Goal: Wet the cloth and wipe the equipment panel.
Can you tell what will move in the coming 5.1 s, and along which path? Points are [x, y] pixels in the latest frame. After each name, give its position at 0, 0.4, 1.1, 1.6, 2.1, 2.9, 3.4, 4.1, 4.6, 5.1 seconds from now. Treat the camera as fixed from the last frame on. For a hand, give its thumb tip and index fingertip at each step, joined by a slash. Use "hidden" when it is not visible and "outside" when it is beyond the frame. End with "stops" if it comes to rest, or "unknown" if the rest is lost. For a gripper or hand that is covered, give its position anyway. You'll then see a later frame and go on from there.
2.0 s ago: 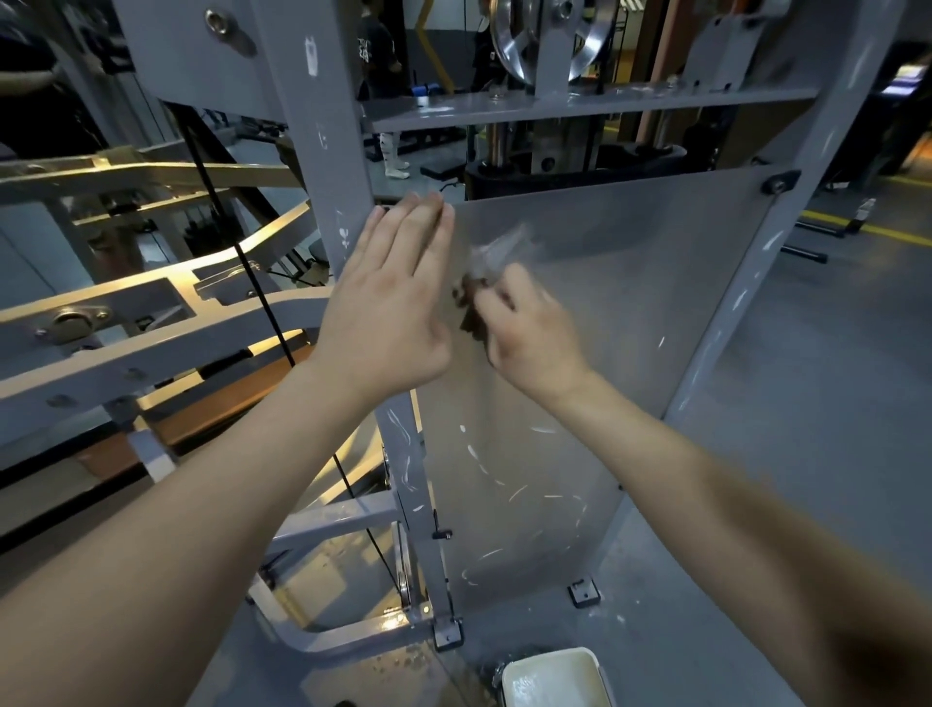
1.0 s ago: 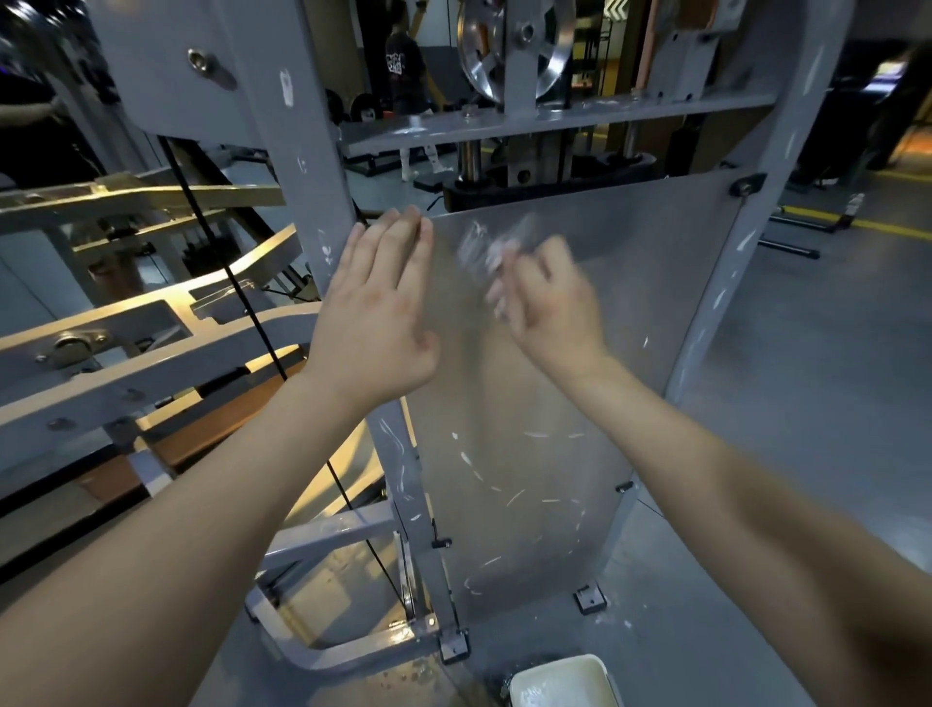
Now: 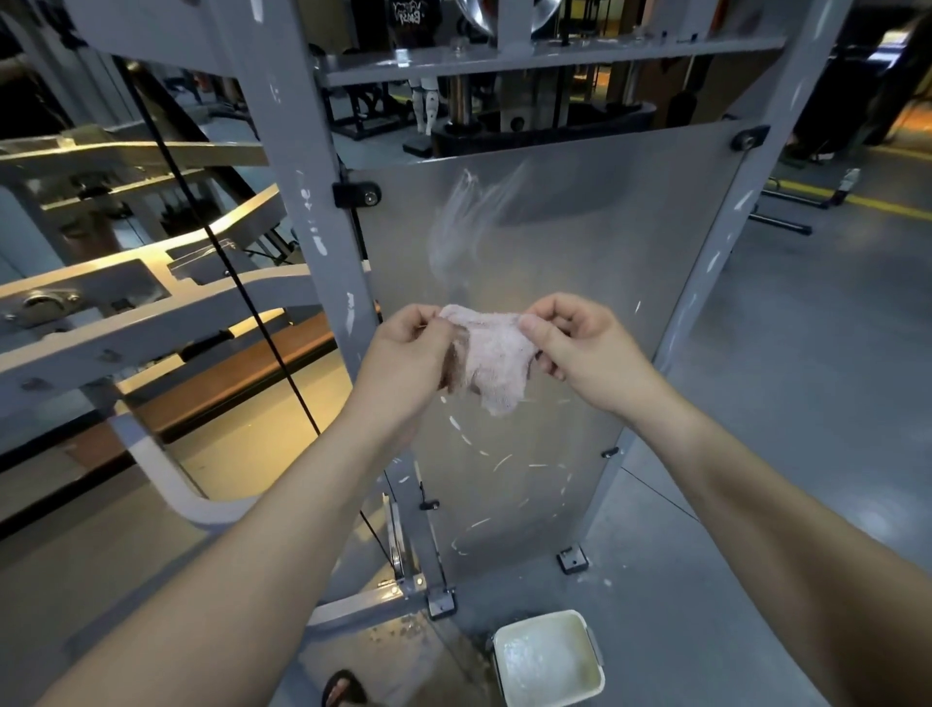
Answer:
small pale pink cloth: [492, 354] [528, 368] [530, 259] [532, 168] [522, 182] [546, 157] [532, 187] [493, 168] [608, 148] [464, 299]
left hand: [447, 331]/[457, 331] [484, 357]/[492, 375] [434, 281]/[453, 257] [391, 234]/[395, 154] [391, 235]/[395, 155] [393, 242]/[395, 153] [400, 242]/[398, 154] [398, 243]/[396, 152] [402, 240]/[398, 154] [404, 369]/[414, 312]
right hand: [523, 321]/[527, 334] [535, 300]/[532, 304] [537, 258]/[542, 246] [545, 179]/[548, 151] [521, 176]/[508, 202] [545, 157]/[526, 155] [533, 188]/[522, 190] [503, 178]/[505, 132] [614, 141]/[604, 141] [470, 314]/[455, 299]

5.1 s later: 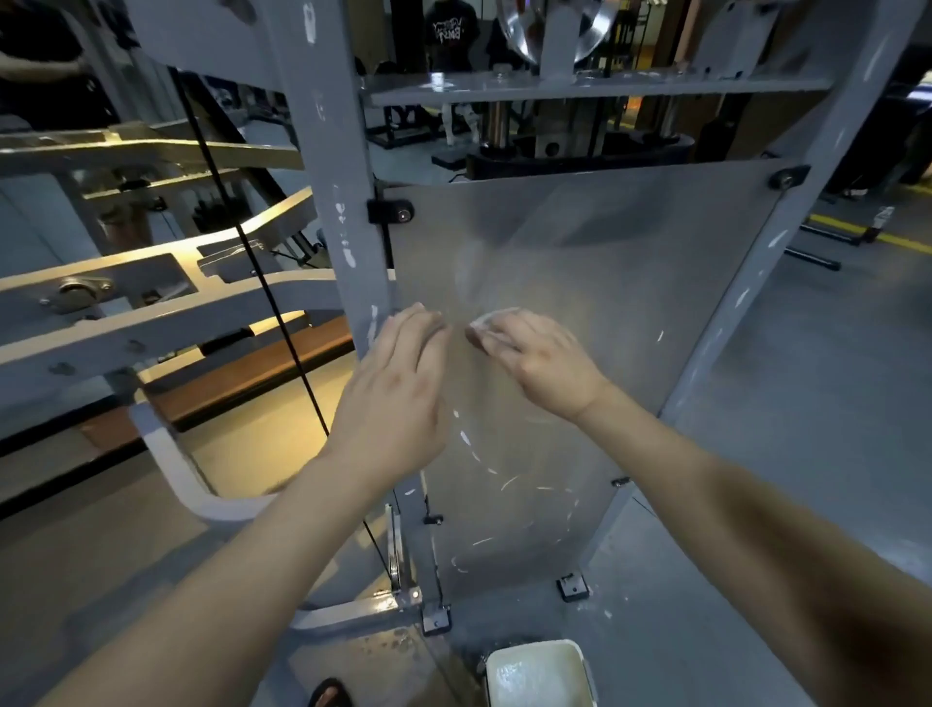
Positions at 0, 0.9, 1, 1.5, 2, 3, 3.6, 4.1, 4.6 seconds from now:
small pale pink cloth: [486, 319] [463, 311] [459, 248] [449, 245] [462, 271] [540, 237] [540, 379] [578, 434] [592, 475]
left hand: [422, 387]/[437, 330] [420, 421]/[420, 366] [420, 421]/[420, 370] [414, 425]/[417, 403] [411, 403]/[415, 377] [420, 386]/[412, 334] [459, 411]/[466, 365] [571, 418]/[550, 432] [574, 466]/[576, 465]
right hand: [492, 335]/[477, 319] [458, 331]/[438, 316] [465, 256]/[442, 232] [458, 251]/[430, 221] [478, 279]/[449, 253] [553, 240]/[541, 239] [553, 389]/[543, 391] [607, 411]/[594, 420] [619, 448]/[619, 465]

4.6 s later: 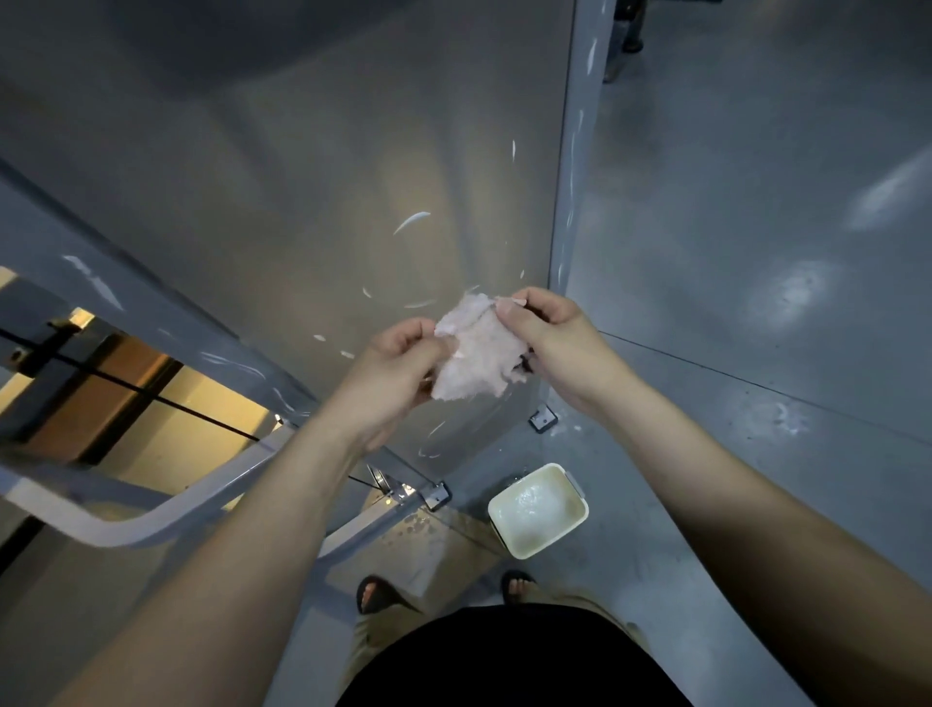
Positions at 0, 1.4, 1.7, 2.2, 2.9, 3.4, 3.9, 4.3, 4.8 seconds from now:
small pale pink cloth: [475, 348] [481, 334] [503, 272] [529, 139] [524, 157] [520, 142] [535, 114] [530, 138] [528, 151]
left hand: [452, 346]/[455, 344] [459, 328]/[455, 332] [423, 280]/[430, 265] [399, 226]/[392, 125] [395, 231]/[389, 122] stops
right hand: [496, 306]/[498, 327] [479, 337]/[492, 340] [495, 277]/[511, 261] [542, 152]/[532, 119] [534, 172]/[517, 146] [528, 159]/[516, 129] [532, 123]/[529, 90] [528, 140]/[525, 133] [526, 159]/[523, 158]

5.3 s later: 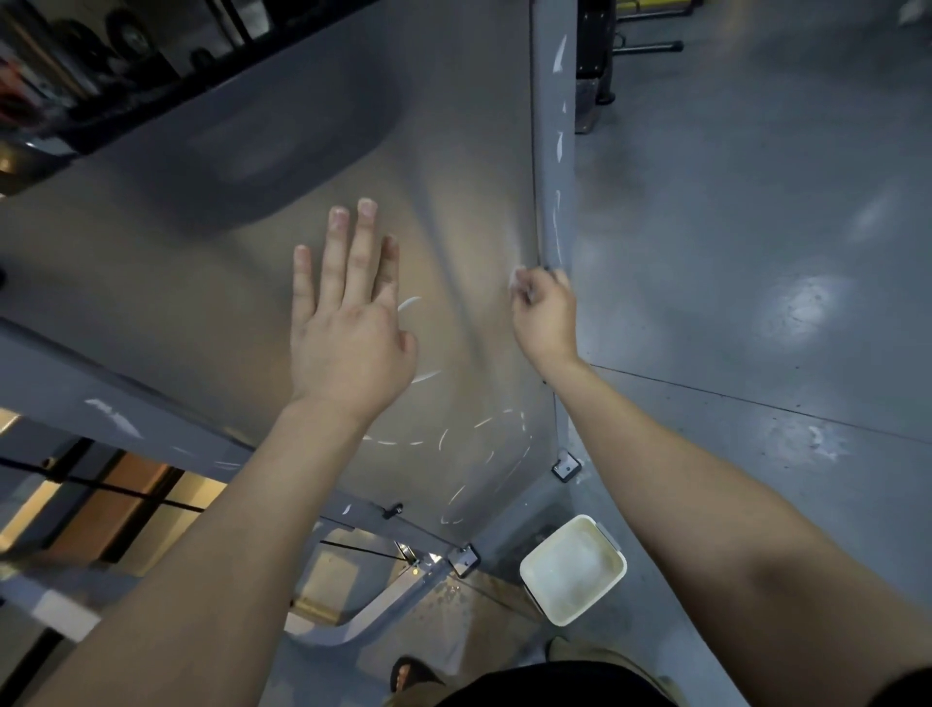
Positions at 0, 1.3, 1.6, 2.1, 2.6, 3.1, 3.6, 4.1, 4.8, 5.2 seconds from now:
small pale pink cloth: [520, 281] [411, 329] [402, 304] [401, 349] [417, 298] [399, 317] [392, 330] [423, 291] [412, 277] [402, 272]
left hand: [391, 329]/[378, 234] [325, 391]/[314, 297] [323, 392]/[315, 298] [325, 394]/[315, 298] [331, 423]/[303, 329] [326, 430]/[311, 342] [326, 434]/[305, 350] [307, 433]/[278, 345] stops
right hand: [520, 288]/[514, 293] [427, 348]/[414, 334] [421, 323]/[404, 306] [409, 353]/[399, 347] [425, 308]/[410, 292] [408, 331]/[392, 317] [406, 338]/[390, 330] [432, 299]/[419, 289] [424, 286]/[408, 277] [414, 283]/[398, 274]

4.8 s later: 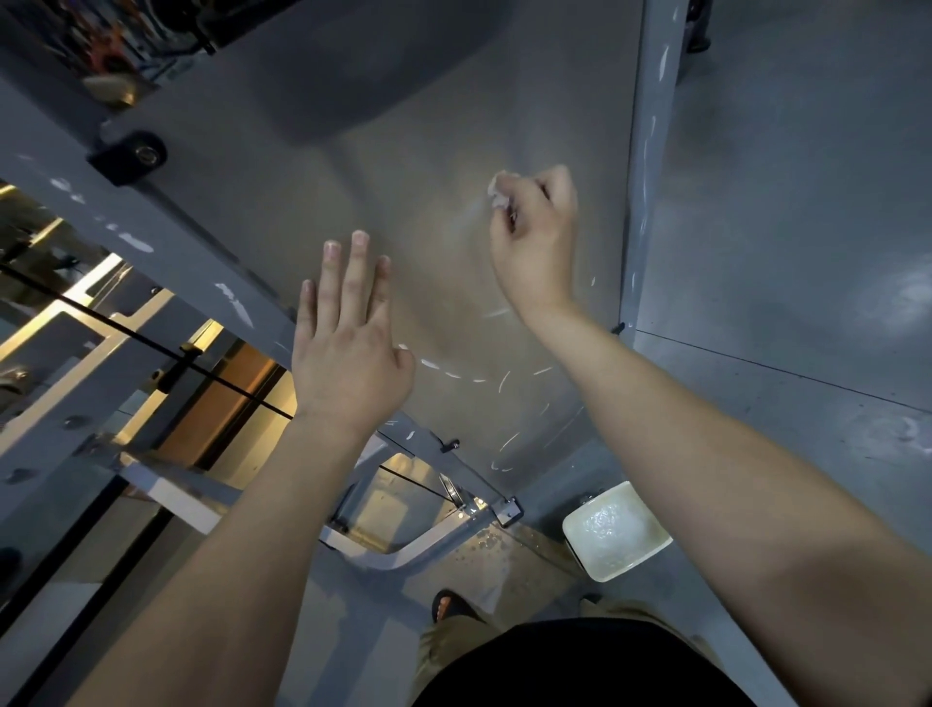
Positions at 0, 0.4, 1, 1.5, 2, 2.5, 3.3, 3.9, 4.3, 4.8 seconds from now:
small pale pink cloth: [499, 195] [491, 187] [476, 201] [493, 157] [436, 184] [437, 274] [557, 234] [536, 254] [543, 242] [582, 252]
left hand: [394, 343]/[373, 257] [397, 344]/[373, 257] [394, 347]/[372, 259] [396, 343]/[372, 258] [395, 345]/[373, 260] [393, 344]/[372, 257] [409, 355]/[380, 277] stops
right hand: [511, 205]/[495, 195] [502, 199]/[486, 191] [490, 209]/[475, 199] [508, 164]/[492, 159] [446, 198]/[431, 186] [449, 288]/[434, 276] [565, 244]/[553, 237] [546, 262]/[537, 254] [550, 253]/[542, 245] [582, 257]/[577, 257]

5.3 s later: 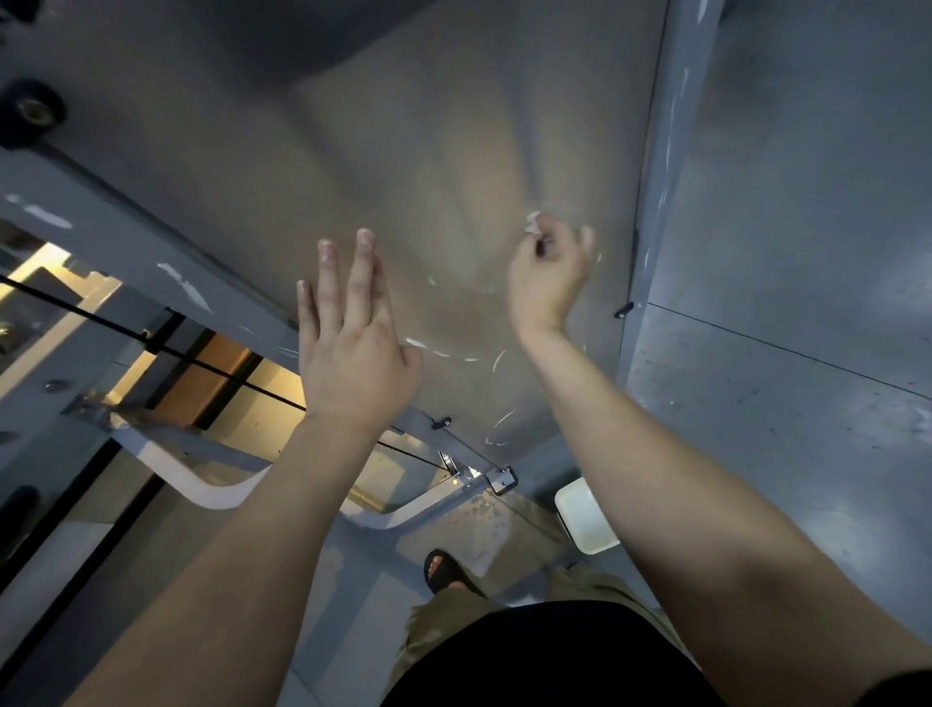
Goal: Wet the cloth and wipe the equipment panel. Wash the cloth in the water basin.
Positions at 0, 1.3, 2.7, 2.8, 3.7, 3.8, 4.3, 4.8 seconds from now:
small pale pink cloth: [534, 227] [443, 297] [434, 295] [391, 331] [375, 442] [402, 471] [598, 540] [606, 513]
left hand: [395, 348]/[363, 260] [304, 404]/[268, 363] [314, 414]/[257, 341] [312, 416]/[254, 342] [332, 485]/[332, 451] [362, 494]/[366, 465] [579, 528]/[584, 525] [604, 510]/[595, 509]
right hand: [535, 240]/[526, 228] [451, 306]/[439, 303] [443, 307]/[433, 304] [397, 342]/[387, 336] [381, 427]/[373, 432] [417, 453]/[402, 456] [628, 519]/[622, 518] [609, 515]/[614, 517]

